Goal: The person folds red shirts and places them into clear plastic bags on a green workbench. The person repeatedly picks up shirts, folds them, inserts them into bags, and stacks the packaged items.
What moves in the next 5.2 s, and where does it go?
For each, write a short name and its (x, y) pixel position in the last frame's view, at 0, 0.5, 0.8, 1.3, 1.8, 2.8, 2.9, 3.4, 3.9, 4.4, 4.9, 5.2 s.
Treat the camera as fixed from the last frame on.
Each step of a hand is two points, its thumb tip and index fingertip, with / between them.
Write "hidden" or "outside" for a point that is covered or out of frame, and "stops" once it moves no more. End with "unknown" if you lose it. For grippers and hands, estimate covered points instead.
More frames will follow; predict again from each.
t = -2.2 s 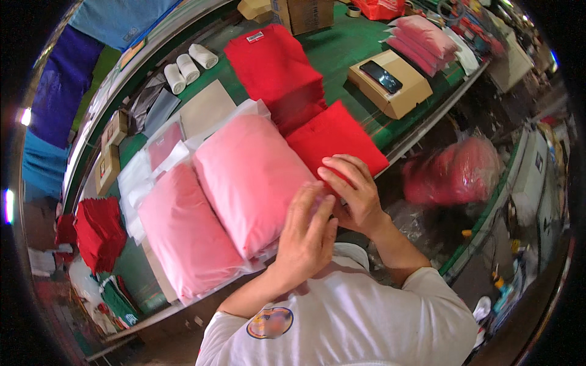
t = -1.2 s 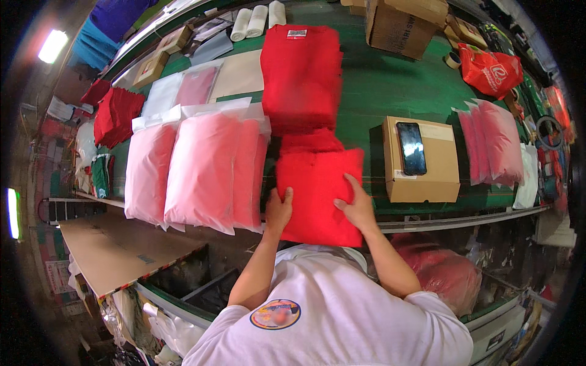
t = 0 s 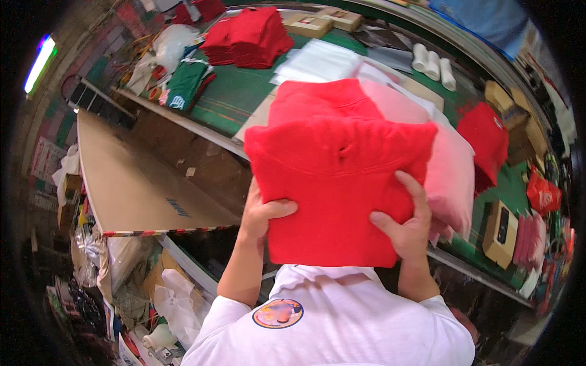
folded red hoodie: (334, 188) (239, 137) (241, 105) (252, 114) (256, 119) (249, 116) (246, 116) (240, 118) (236, 108) (243, 119) (251, 123) (248, 117)
left hand: (292, 210)/(285, 157) (209, 146)/(215, 128) (222, 105)/(230, 95) (241, 104)/(246, 103) (257, 108)/(265, 99) (245, 110)/(263, 101) (241, 111)/(257, 103) (226, 110)/(241, 103) (228, 112)/(243, 104) (252, 103)/(261, 98) (260, 92)/(260, 87) (242, 98)/(237, 96)
right hand: (372, 217)/(394, 176) (261, 154)/(272, 125) (257, 119)/(271, 100) (269, 120)/(284, 112) (278, 99)/(287, 89) (281, 96)/(268, 90) (279, 99)/(264, 93) (257, 123)/(255, 118) (279, 94)/(282, 92) (260, 111)/(269, 98) (272, 103)/(284, 101) (276, 101)/(291, 101)

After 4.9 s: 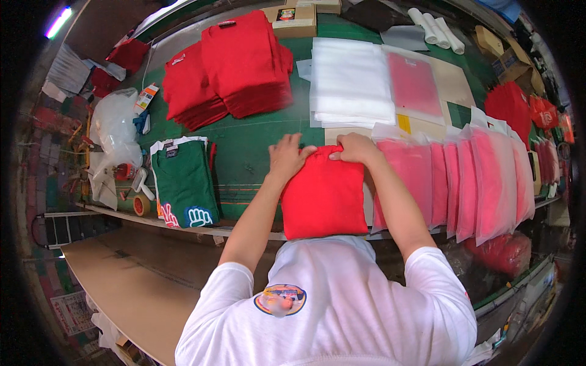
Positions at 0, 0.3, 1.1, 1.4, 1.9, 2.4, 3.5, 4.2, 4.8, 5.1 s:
folded red hoodie: (323, 194) (322, 192) (322, 190) (321, 191) (323, 191) (346, 150) (337, 159) (341, 163) stops
left hand: (309, 147)/(298, 137) (290, 167)/(272, 163) (285, 158)/(288, 156) (285, 158)/(285, 152) (291, 154)/(282, 153) (321, 156)/(312, 136) (335, 174)/(329, 154) (344, 180)/(344, 160) (342, 175)/(342, 156) (355, 159)/(354, 142)
right hand: (334, 157)/(342, 144) (347, 157)/(362, 146) (353, 147)/(347, 158) (352, 146)/(353, 156) (345, 146)/(355, 152) (365, 160)/(379, 131) (337, 178)/(338, 158) (356, 149)/(360, 145) (374, 192)/(378, 185) (370, 199)/(377, 182)

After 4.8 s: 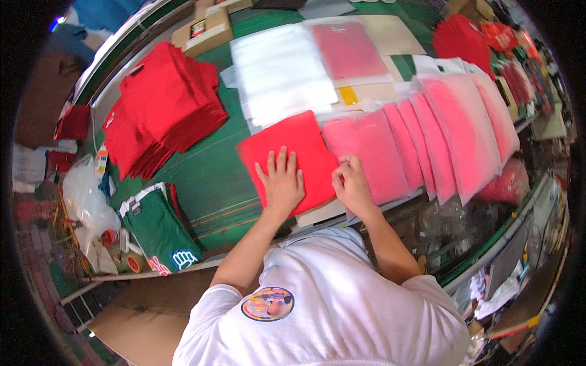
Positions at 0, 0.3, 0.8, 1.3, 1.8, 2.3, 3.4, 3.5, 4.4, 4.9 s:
clear plastic bag with handle: (282, 74) (282, 74) (284, 70) (260, 112) (231, 186) (220, 188) (221, 196) stops
bagged red garments, pink-looking: (366, 158) (366, 158) (366, 158) (366, 158) (366, 158) (366, 158) (366, 158) (364, 155) (377, 128) (497, 121)
left hand: (299, 172)/(292, 153) (305, 152)/(299, 136) (246, 105)/(237, 105) (223, 143)/(226, 143) (218, 231)/(219, 230) (219, 232)/(220, 229) (315, 170)/(310, 156) (347, 187)/(343, 176) (376, 185)/(354, 152) (502, 168)/(504, 133)
right hand: (336, 178)/(338, 171) (333, 188)/(333, 169) (313, 136)/(313, 126) (320, 148)/(323, 137) (311, 160)/(322, 138) (306, 154)/(321, 137) (339, 158)/(341, 142) (357, 160)/(364, 142) (390, 177)/(428, 141) (513, 159)/(534, 146)

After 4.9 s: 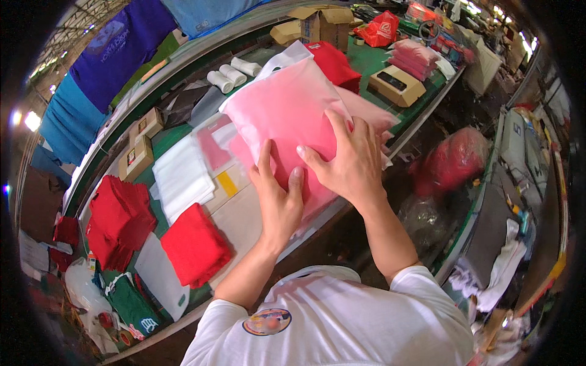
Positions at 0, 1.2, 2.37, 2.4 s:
folded red hoodie: (197, 245) (197, 245) (204, 241) (207, 237)
bagged red garments, pink-looking: (291, 128) (282, 162) stops
left hand: (299, 170)/(267, 140) (267, 179)/(248, 167) (193, 251)/(187, 247) (196, 249)/(189, 245)
right hand: (307, 150)/(332, 112) (279, 173)/(274, 143) (212, 236)/(219, 209) (216, 234)/(223, 207)

